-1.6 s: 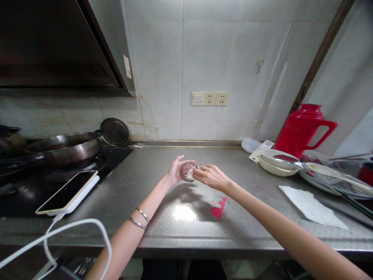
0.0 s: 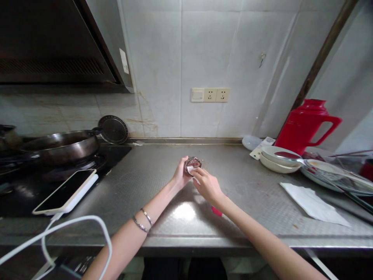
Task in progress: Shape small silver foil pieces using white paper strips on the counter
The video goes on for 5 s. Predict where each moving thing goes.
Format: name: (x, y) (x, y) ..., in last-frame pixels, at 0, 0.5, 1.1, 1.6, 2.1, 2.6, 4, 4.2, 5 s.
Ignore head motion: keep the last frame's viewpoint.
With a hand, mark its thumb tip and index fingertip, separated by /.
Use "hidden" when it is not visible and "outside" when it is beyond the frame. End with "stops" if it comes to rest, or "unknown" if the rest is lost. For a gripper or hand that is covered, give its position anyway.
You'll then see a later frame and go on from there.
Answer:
right hand: (196, 178)/(190, 174) (199, 176)/(195, 176) (191, 179)/(187, 176) (200, 175)/(198, 176) (192, 177)/(190, 174) (202, 177)/(198, 178) (187, 176)/(183, 172) (191, 175)/(188, 174) (194, 181)/(190, 177)

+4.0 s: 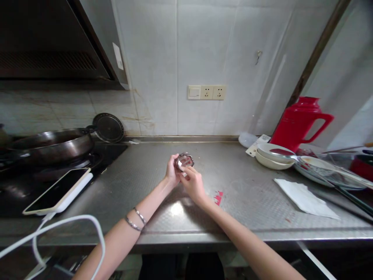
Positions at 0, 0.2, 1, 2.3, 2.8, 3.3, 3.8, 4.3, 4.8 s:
small folded white paper wipe: (181, 165) (183, 164) (186, 168) (183, 168) (181, 167) (186, 170) (188, 167) (184, 171) (183, 167)
right hand: (182, 174)/(178, 170) (186, 172)/(183, 171) (189, 178)/(186, 174) (189, 175)/(186, 174) (186, 175)/(184, 174) (193, 174)/(190, 174) (192, 176)/(188, 171) (193, 174)/(188, 173) (186, 176)/(181, 175)

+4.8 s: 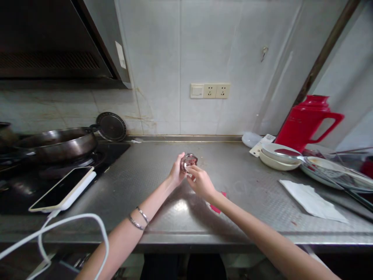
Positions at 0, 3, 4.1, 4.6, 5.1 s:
small shiny faceted glass cup: (189, 163) (188, 174) (183, 161) (186, 163) (189, 171)
small folded white paper wipe: (186, 166) (183, 163) (188, 159) (182, 164) (187, 161)
left hand: (184, 153)/(192, 159) (188, 159)/(197, 168) (177, 155)/(186, 158) (179, 156)/(191, 162) (185, 156)/(195, 168)
right hand: (190, 176)/(185, 175) (191, 172)/(183, 169) (196, 168)/(188, 164) (189, 173)/(181, 167) (194, 169)/(187, 164)

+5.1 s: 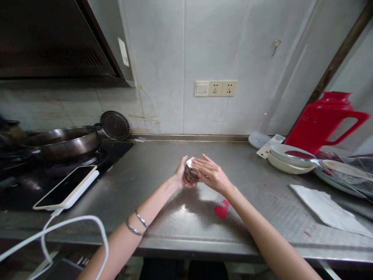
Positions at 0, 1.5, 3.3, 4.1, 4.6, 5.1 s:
small shiny faceted glass cup: (192, 173) (191, 169) hidden (185, 164) (187, 164) (192, 167)
small folded white paper wipe: (190, 163) (184, 167) (186, 165) (194, 163) (192, 161) (187, 167)
right hand: (198, 172)/(190, 166) (193, 177)/(183, 170) (195, 175)/(186, 169) (200, 171)/(192, 169) (199, 170)/(192, 164) (194, 175)/(186, 174)

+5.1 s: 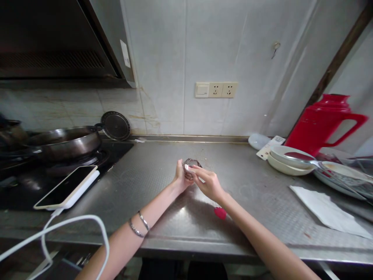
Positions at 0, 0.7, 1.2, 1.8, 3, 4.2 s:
small shiny faceted glass cup: (192, 168) (196, 174) (197, 175) (199, 168) stops
small folded white paper wipe: (187, 167) (201, 161) (202, 164) (203, 160) (195, 160) (201, 154)
left hand: (182, 160)/(194, 167) (189, 155)/(207, 175) (189, 155)/(199, 167) (206, 177)/(194, 156) (202, 178)/(196, 157) (202, 180)/(199, 156)
right hand: (194, 176)/(187, 174) (203, 165)/(198, 168) (199, 170)/(197, 170) (199, 165)/(200, 167) (203, 166)/(194, 162) (202, 155)/(195, 156)

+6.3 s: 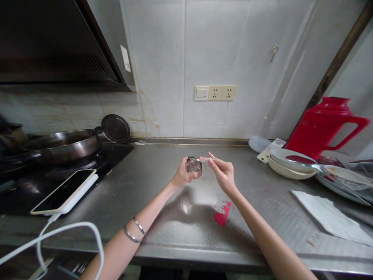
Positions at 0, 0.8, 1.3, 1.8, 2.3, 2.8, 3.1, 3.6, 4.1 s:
small folded white paper wipe: (203, 159) (201, 158) (194, 162) (202, 159) (197, 162) (203, 157) (197, 156) (198, 157) (202, 160)
left hand: (203, 174)/(195, 162) (204, 175)/(196, 164) (205, 173)/(200, 168) (205, 174)/(200, 164) (201, 171)/(198, 163) (199, 170)/(198, 164) (194, 162)/(200, 164) (200, 183)/(193, 154) (204, 184)/(199, 163)
right hand: (209, 161)/(201, 159) (206, 160)/(200, 159) (203, 167)/(194, 161) (208, 162)/(200, 162) (204, 165)/(196, 161) (209, 157)/(201, 158) (197, 173)/(195, 156) (194, 173)/(194, 159) (204, 160)/(202, 167)

